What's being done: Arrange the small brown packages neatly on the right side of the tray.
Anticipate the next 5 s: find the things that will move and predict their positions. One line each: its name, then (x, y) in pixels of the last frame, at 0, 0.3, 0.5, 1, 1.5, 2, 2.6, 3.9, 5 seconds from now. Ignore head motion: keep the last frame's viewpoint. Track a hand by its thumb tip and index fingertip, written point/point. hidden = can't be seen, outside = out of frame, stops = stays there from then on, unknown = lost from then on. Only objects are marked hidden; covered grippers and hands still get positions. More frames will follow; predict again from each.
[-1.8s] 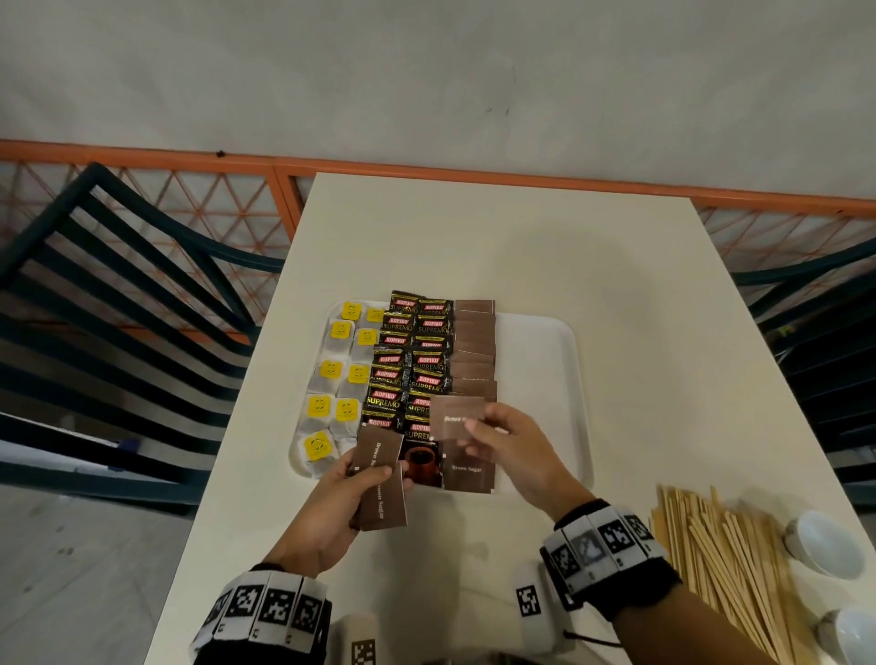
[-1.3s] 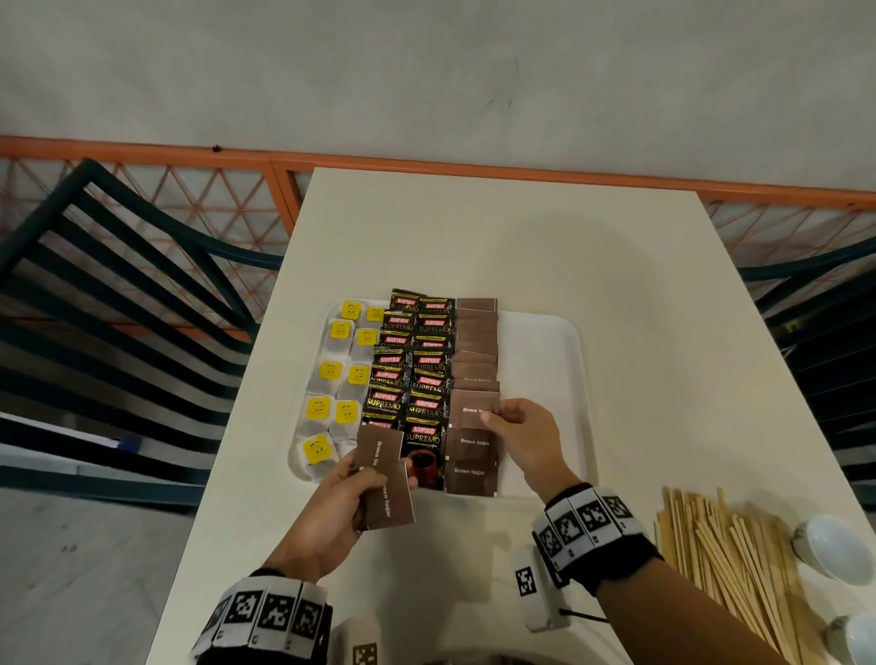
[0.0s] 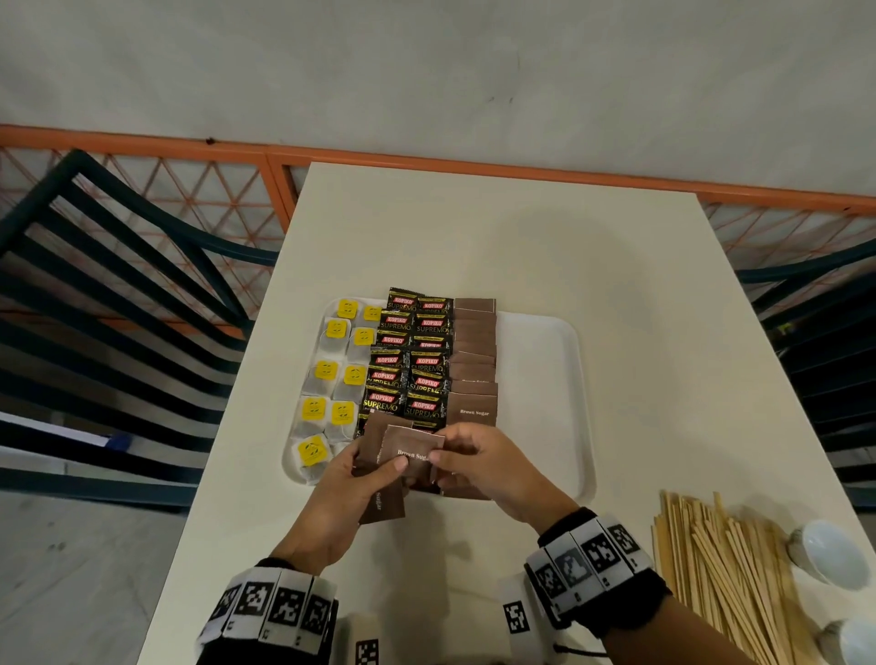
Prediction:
brown sugar packet: (411, 448) (464, 388) (474, 375) (472, 382) stops
brown sugar packet: hidden hidden hidden hidden (409, 423) (421, 428) (413, 414) (473, 360) (473, 360)
brown sugar packet: hidden hidden hidden hidden hidden hidden hidden (412, 394) (473, 334)
stack of brown sugar packets: (379, 477) (372, 463) (376, 459) (383, 456) (392, 475) (386, 459) (396, 454) (388, 426) (395, 425)
left hand: (404, 459)/(403, 433) (381, 454)/(393, 431) (379, 452)/(395, 425) (391, 447)/(402, 421) (409, 445)/(418, 427) (387, 415)/(396, 407) (399, 420)/(398, 399) (407, 395)/(403, 383) (394, 400)/(405, 376)
right hand: (428, 454)/(427, 446) (482, 392)/(477, 384) (494, 373)/(493, 363) (492, 377)/(501, 370) (414, 423)/(410, 408) (430, 418)/(435, 349) (420, 422)/(428, 419) (435, 376)/(435, 383) (489, 335)/(496, 328)

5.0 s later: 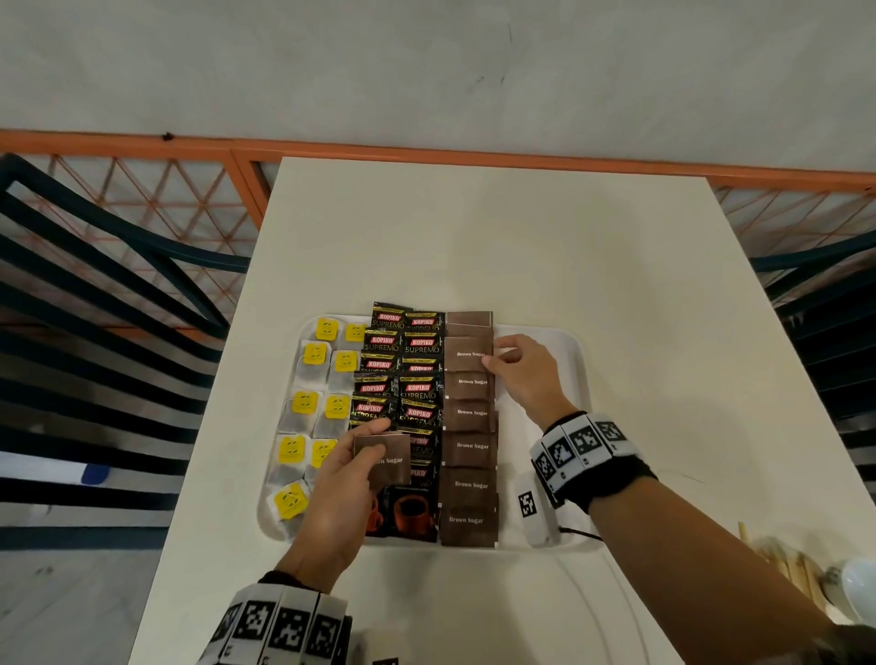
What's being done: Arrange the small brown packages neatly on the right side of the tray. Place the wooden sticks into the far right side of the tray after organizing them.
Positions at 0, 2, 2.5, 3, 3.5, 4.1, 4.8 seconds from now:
bunch of wooden sticks: (787, 565) (787, 565) (722, 602) (659, 639) outside outside outside
stack of brown sugar packets: (385, 458) (472, 329) stops

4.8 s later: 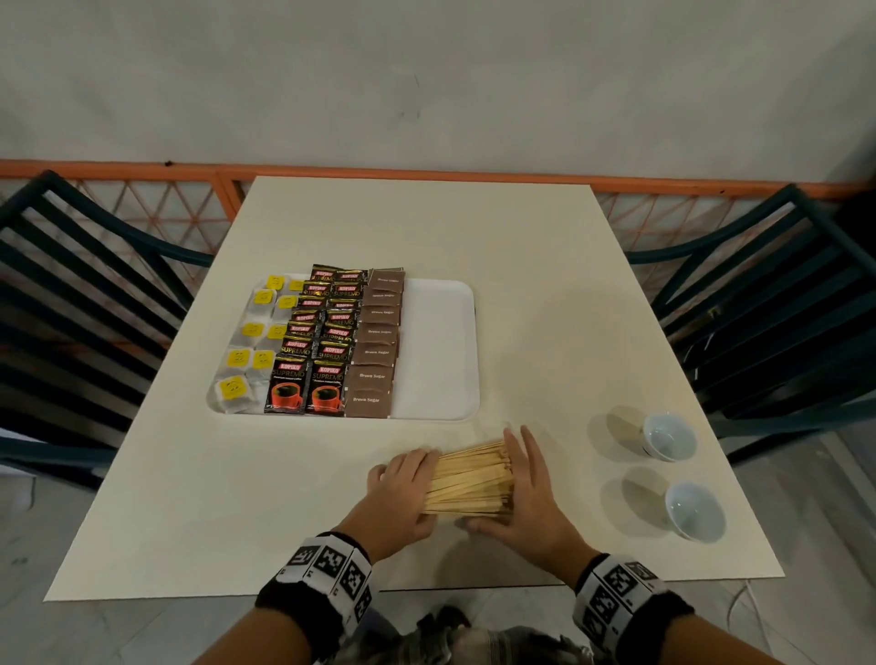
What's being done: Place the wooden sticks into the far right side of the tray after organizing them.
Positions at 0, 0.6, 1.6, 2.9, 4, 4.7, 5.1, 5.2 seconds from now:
bunch of wooden sticks: (465, 480) (452, 484) (442, 496) (450, 414) (443, 358) (437, 390) hidden hidden
left hand: (437, 517)/(433, 471) (438, 525)/(438, 459) (429, 495)/(442, 460) (457, 408)/(452, 378) (394, 371)/(434, 366) (397, 353)/(418, 358) (453, 378)/(460, 386) (446, 398)/(452, 411)
right hand: (459, 524)/(506, 427) (453, 516)/(443, 440) (439, 508)/(442, 473) (415, 439)/(420, 427) (400, 358)/(407, 342) (399, 398)/(405, 377) (362, 393)/(367, 383) (372, 398)/(367, 397)

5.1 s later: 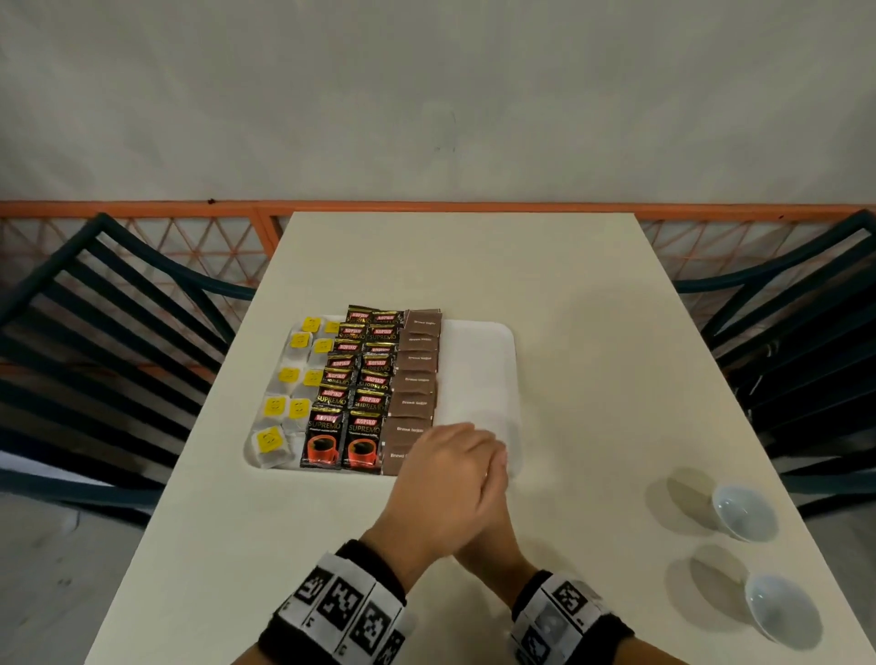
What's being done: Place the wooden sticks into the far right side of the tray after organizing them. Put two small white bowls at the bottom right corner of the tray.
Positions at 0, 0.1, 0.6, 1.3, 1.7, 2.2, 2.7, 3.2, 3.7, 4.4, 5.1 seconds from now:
white tray: (387, 394) (387, 394) (387, 394) (387, 394) (387, 394) (387, 394) (387, 394) (387, 394) (390, 398) (396, 371) (396, 304)
bunch of wooden sticks: hidden hidden hidden (483, 454) (483, 421) (480, 411) (477, 409) (478, 408) (464, 289) stops
left hand: (505, 458)/(510, 461) (495, 476)/(500, 485) (487, 482)/(491, 465) (453, 413)/(448, 412) (478, 372)/(479, 383) (470, 372)/(469, 378) (468, 379)/(468, 388) (454, 378)/(461, 363) (307, 485)/(259, 422) (288, 447)/(276, 420) (301, 355)/(288, 332)
right hand: (407, 478)/(410, 457) (418, 484)/(408, 467) (444, 475)/(445, 476) (437, 442)/(438, 429) (453, 404)/(448, 393) (472, 383)/(468, 391) (490, 389)/(487, 396) (497, 394)/(512, 372) (473, 487)/(507, 413) (485, 449)/(509, 406) (474, 358)/(507, 328)

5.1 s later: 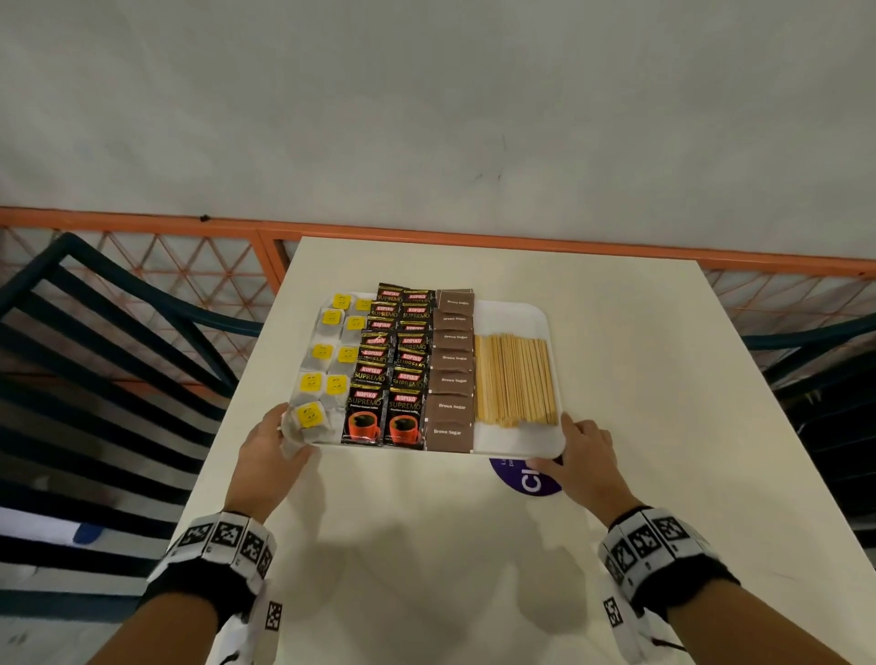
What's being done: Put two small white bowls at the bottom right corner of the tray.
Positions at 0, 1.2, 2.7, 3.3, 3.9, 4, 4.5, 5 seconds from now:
white tray: (427, 373) (422, 348) stops
small white bowl: outside outside outside (587, 558) (595, 404) (595, 388) (587, 371) (581, 372)
small white bowl: hidden hidden outside (646, 406) (574, 323) (570, 324) stops
left hand: (311, 445)/(294, 412) (369, 454)/(366, 417) outside/(837, 625) (637, 591)/(586, 500) (619, 423)/(597, 362) (615, 405)/(596, 341) (608, 384)/(578, 328) (611, 384)/(570, 349)
right hand: (527, 457)/(564, 415) (562, 494)/(570, 471) outside (645, 439)/(645, 376) (568, 341)/(582, 293) (565, 343)/(576, 293) (571, 347)/(573, 303) (569, 350)/(574, 302)

